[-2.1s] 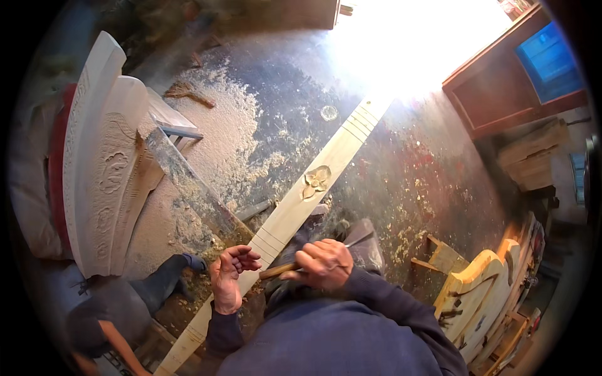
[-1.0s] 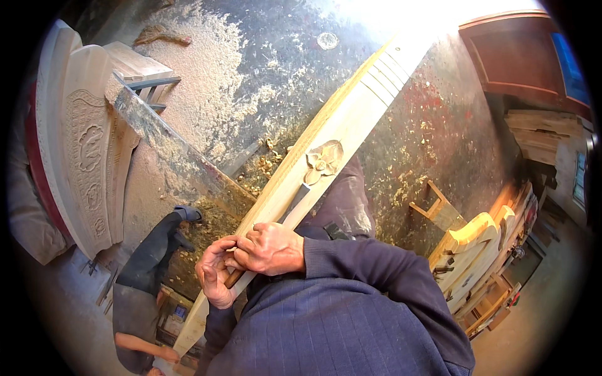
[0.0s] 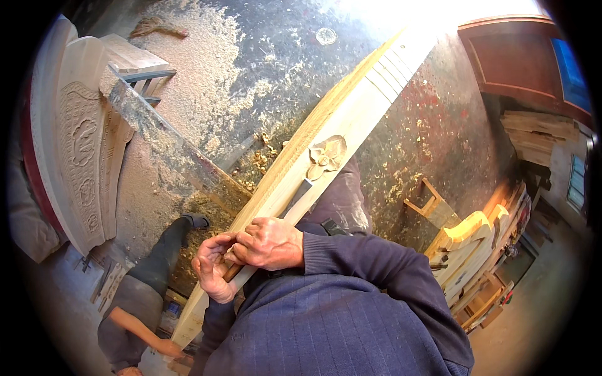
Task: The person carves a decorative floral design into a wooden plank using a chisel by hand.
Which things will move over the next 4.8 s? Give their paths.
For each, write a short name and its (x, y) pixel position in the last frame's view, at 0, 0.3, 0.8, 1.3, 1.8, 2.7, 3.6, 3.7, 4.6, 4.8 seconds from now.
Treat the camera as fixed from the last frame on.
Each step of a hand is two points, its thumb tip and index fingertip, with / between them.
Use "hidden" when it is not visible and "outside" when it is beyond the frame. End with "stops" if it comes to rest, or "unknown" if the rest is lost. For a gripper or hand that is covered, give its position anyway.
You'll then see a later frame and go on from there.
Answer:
left hand: (194, 258)/(224, 237) (191, 249)/(224, 237) (194, 245)/(226, 238) (190, 260)/(227, 248) (189, 260)/(225, 247) (195, 251)/(229, 240) (193, 242)/(230, 252) (192, 242)/(230, 251) (189, 261)/(229, 243) (188, 261)/(230, 241)

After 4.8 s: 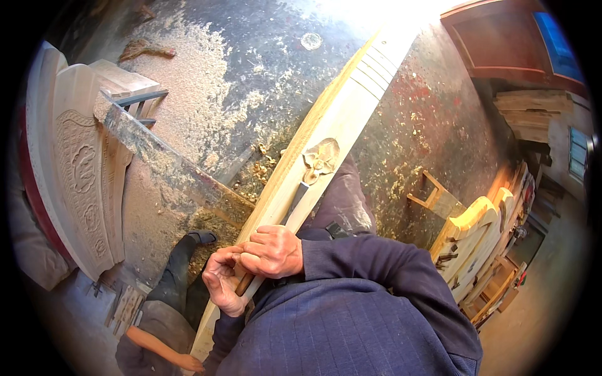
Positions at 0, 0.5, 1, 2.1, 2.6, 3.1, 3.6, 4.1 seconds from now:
wood-handled chisel: (274, 239) (274, 233) (273, 230) (275, 228) (282, 231) (286, 228) (295, 250) (315, 242)
left hand: (196, 276)/(235, 253) (193, 264)/(231, 247) (191, 252)/(234, 244) (188, 264)/(232, 240) (216, 277)/(241, 244) (234, 278)/(245, 239) (229, 257)/(238, 242) (305, 167)/(309, 154)
right hand: (246, 261)/(250, 258) (246, 254)/(253, 252) (239, 247)/(254, 248) (241, 242)/(258, 247) (252, 253)/(262, 249) (260, 254)/(262, 247) (261, 257)/(289, 263) (276, 252)/(303, 261)

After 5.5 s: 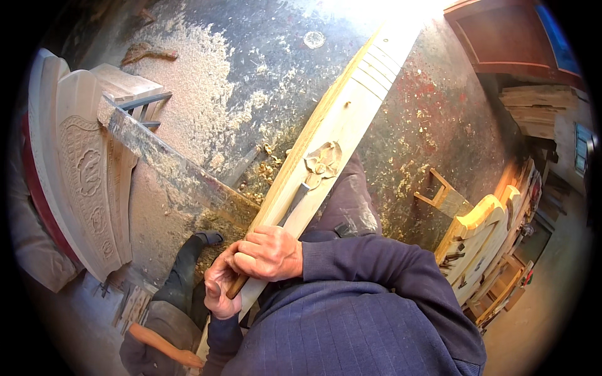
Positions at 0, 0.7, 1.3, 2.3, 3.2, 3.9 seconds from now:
left hand: (201, 286)/(239, 241) (215, 276)/(236, 233) (216, 280)/(238, 237) (216, 272)/(237, 237) (249, 258)/(240, 228) (231, 279)/(241, 242)
right hand: (238, 262)/(253, 261) (238, 257)/(243, 252) (239, 257)/(247, 254) (238, 255)/(243, 252) (236, 247)/(237, 241) (242, 261)/(244, 256)

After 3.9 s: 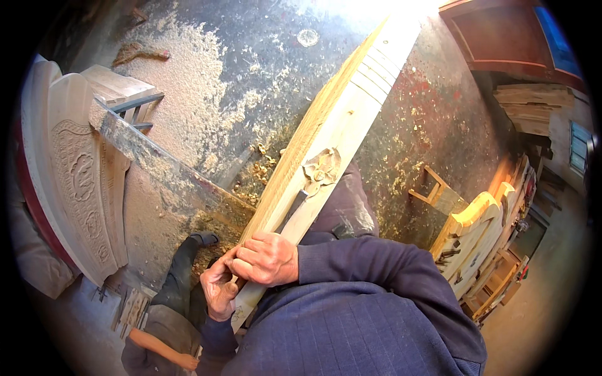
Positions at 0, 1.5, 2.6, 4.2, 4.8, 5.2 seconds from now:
wood-handled chisel: (268, 243) (288, 252) (285, 251) (284, 252) (286, 249) (288, 246)
left hand: (231, 287)/(239, 249) (250, 302)/(246, 256) (259, 305)/(242, 257) (256, 306)/(243, 257) (256, 301)/(243, 257) (259, 298)/(244, 256)
right hand: (241, 268)/(243, 263) (258, 276)/(267, 272) (260, 277)/(267, 270) (259, 278)/(266, 272) (259, 276)/(267, 270) (257, 272)/(270, 267)

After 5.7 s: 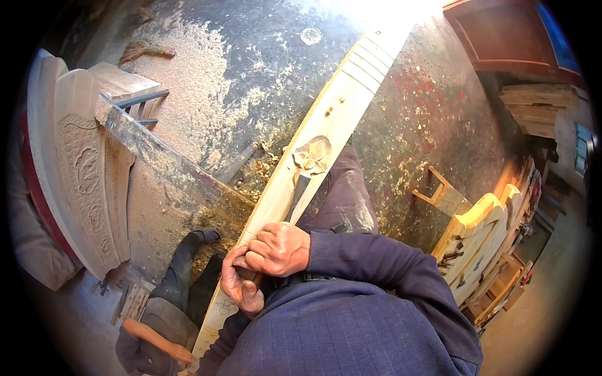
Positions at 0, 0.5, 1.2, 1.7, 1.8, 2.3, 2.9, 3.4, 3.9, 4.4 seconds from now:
left hand: (248, 287)/(241, 246) (249, 281)/(243, 241) (248, 303)/(245, 252) (248, 301)/(246, 252) (250, 299)/(247, 251) (252, 293)/(250, 252) (251, 289)/(253, 250) (251, 286)/(249, 248) (239, 291)/(253, 251) (241, 300)/(251, 257)
right hand: (249, 261)/(264, 256) (255, 256)/(264, 250) (257, 268)/(258, 261) (256, 267)/(262, 261) (256, 266)/(267, 261) (258, 264)/(272, 259) (258, 262)/(273, 256) (263, 262)/(272, 255) (259, 263)/(264, 257) (259, 269)/(261, 263)

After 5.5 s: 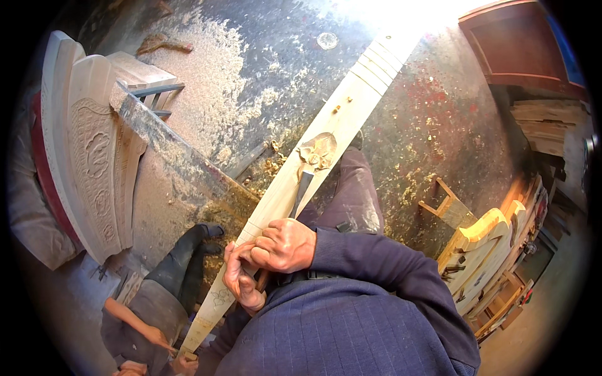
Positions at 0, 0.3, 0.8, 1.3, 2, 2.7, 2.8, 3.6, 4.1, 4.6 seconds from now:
wood-handled chisel: (286, 231) (286, 231) (286, 227) (316, 241) (362, 234) (270, 211) (263, 211) (259, 210) (241, 188) (232, 179)
left hand: (240, 281)/(252, 245) (241, 278)/(255, 246) (236, 271)/(254, 245) (220, 260)/(248, 241) (270, 240)/(269, 231) (163, 241)/(217, 219) (163, 242)/(214, 220) (167, 225)/(218, 205) (149, 241)/(190, 190) (247, 236)/(255, 164)
right hand: (257, 256)/(267, 252) (258, 255)/(263, 250) (258, 251)/(258, 245) (274, 255)/(305, 258) (358, 233)/(339, 238) (224, 236)/(245, 228) (223, 235)/(239, 228) (224, 231)/(231, 223) (180, 214)/(203, 199) (171, 207)/(194, 185)

